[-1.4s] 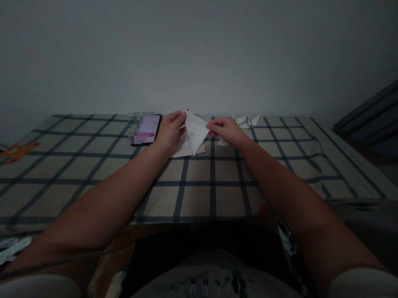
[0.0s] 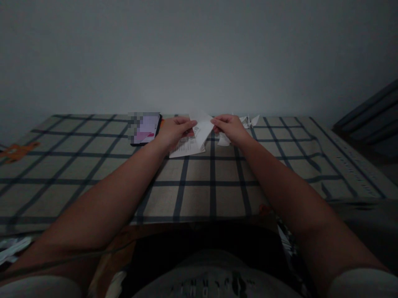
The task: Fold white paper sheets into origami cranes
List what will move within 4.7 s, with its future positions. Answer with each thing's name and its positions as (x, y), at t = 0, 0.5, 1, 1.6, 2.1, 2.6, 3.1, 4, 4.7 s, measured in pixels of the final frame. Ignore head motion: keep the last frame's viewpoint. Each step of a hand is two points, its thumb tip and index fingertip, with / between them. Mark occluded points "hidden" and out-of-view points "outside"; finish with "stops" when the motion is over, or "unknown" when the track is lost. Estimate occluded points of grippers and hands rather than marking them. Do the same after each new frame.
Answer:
white printed paper sheet with folds: (201, 129) (200, 121) (200, 117) (207, 128) (210, 128) (210, 128) (212, 128) (207, 126) (200, 125)
left hand: (199, 121)/(193, 125) (196, 122)/(190, 124) (196, 116)/(197, 123) (203, 132)/(203, 133) (204, 130)/(202, 134) (204, 129)/(202, 129) (206, 133)/(200, 131) (200, 127)/(196, 121) (199, 120)/(194, 123)
right hand: (209, 121)/(210, 124) (211, 116)/(207, 113) (207, 122)/(210, 127) (207, 117)/(210, 122) (210, 115)/(212, 121) (211, 114)/(213, 119) (211, 113)/(214, 118) (210, 113)/(212, 117) (206, 117)/(212, 121)

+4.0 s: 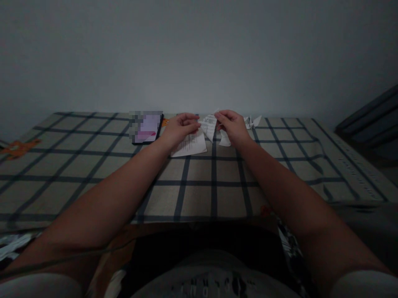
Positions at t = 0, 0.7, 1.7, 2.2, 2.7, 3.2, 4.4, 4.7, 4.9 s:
white printed paper sheet with folds: (209, 126) (202, 125) (199, 131) (197, 135) (197, 136) (197, 139) (199, 133) (199, 131) (201, 130)
left hand: (202, 126)/(198, 120) (201, 119)/(196, 122) (202, 123)/(201, 124) (202, 127)/(199, 127) (205, 128)/(200, 128) (205, 129)/(201, 130) (203, 123)/(199, 128) stops
right hand: (212, 113)/(214, 117) (208, 116)/(214, 120) (204, 123)/(211, 127) (203, 126)/(208, 128) (203, 126)/(207, 128) (205, 130)/(208, 131) (206, 125)/(212, 133) stops

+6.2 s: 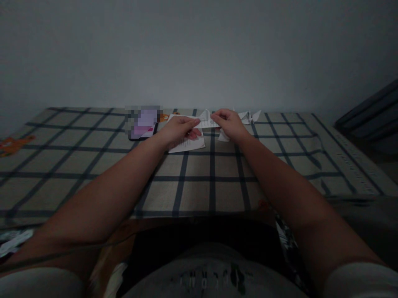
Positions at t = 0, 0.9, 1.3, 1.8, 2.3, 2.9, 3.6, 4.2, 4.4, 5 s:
white printed paper sheet with folds: (206, 121) (205, 128) (206, 137) (207, 131) (205, 126) (203, 126) (203, 126) (199, 117) (201, 117) (203, 121)
left hand: (202, 121)/(200, 128) (200, 125)/(199, 129) (203, 130)/(201, 133) (199, 124)/(196, 128) (197, 115)/(192, 122) (197, 119)/(193, 126) (203, 128)/(204, 116) (197, 108)/(198, 117) (200, 112)/(198, 121) (199, 120)/(198, 122)
right hand: (208, 116)/(213, 121) (205, 122)/(210, 126) (202, 128)/(206, 129) (206, 121)/(211, 125) (205, 115)/(213, 122) (203, 115)/(212, 122) (204, 115)/(211, 123) (203, 125)/(201, 116) (202, 120)/(204, 122) (205, 113)/(211, 125)

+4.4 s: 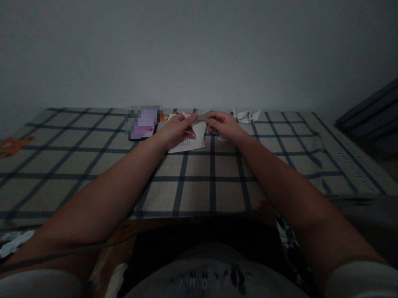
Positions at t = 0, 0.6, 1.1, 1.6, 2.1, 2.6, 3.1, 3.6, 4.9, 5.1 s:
white printed paper sheet with folds: (201, 117) (203, 121) (202, 121) (201, 118) (200, 121) (198, 116) (195, 113) (203, 110) (204, 107) (203, 106)
left hand: (200, 112)/(198, 121) (199, 119)/(197, 122) (196, 115)/(196, 119) (195, 114)/(190, 120) (198, 113)/(190, 120) (186, 105)/(179, 111) (184, 104)/(179, 108) (186, 108)/(183, 94) (197, 111)/(186, 119) (195, 112)/(185, 118)
right hand: (201, 120)/(204, 122) (205, 113)/(211, 125) (207, 113)/(212, 125) (207, 110)/(215, 118) (204, 119)/(208, 114) (216, 121)/(215, 117) (205, 122)/(210, 120) (209, 110)/(213, 115) (212, 106)/(218, 115) (211, 106)/(219, 116)

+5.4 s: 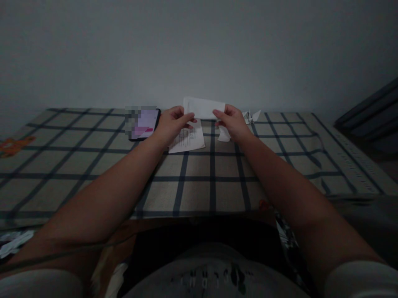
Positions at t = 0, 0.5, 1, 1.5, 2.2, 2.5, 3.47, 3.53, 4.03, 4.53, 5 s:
white printed paper sheet with folds: (204, 108) (203, 117) (206, 125) (204, 123) (205, 126) (204, 129) (201, 127) (201, 127) (202, 129) (199, 121) (202, 118)
left hand: (196, 116)/(188, 118) (194, 117)/(190, 103) (203, 129)/(203, 121) (204, 124)/(202, 123) (204, 127)/(203, 126) (206, 126)/(205, 130) (203, 125)/(197, 130) (203, 126)/(196, 131) (205, 129)/(193, 134) (200, 118)/(197, 125) (200, 120)/(198, 124)
right hand: (210, 107)/(218, 114) (208, 114)/(215, 106) (210, 111)/(212, 104) (208, 111)/(208, 113) (204, 117)/(207, 118) (203, 121)/(206, 121) (204, 117)/(211, 121) (203, 117)/(212, 121) (205, 112)/(213, 119) (202, 120)/(207, 125) (206, 119)/(211, 123)

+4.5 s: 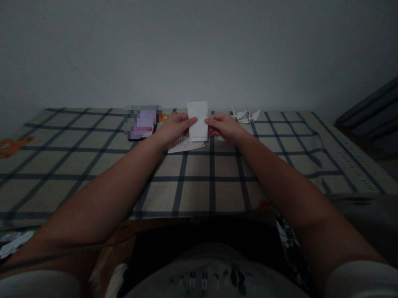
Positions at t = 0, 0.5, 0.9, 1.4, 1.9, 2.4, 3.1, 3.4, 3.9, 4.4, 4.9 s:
white printed paper sheet with folds: (198, 121) (202, 118) (200, 116) (197, 117) (192, 121) (189, 119) (190, 124) (196, 130) stops
left hand: (199, 118)/(196, 124) (199, 119)/(197, 123) (198, 121)/(195, 123) (198, 121)/(196, 121) (199, 121)/(195, 119) (194, 115)/(190, 115) (196, 114)/(192, 117) (203, 123)/(200, 124) (202, 129)/(200, 127) (202, 132)/(200, 129) (202, 135)/(200, 132)
right hand: (201, 119)/(207, 125) (205, 118)/(211, 123) (202, 118)/(207, 122) (203, 123)/(204, 123) (201, 127)/(203, 127) (201, 130)/(200, 125) (200, 125)/(201, 126) (201, 127)/(205, 125) (202, 132)/(204, 128) (202, 131)/(206, 134) (206, 133)/(208, 135)

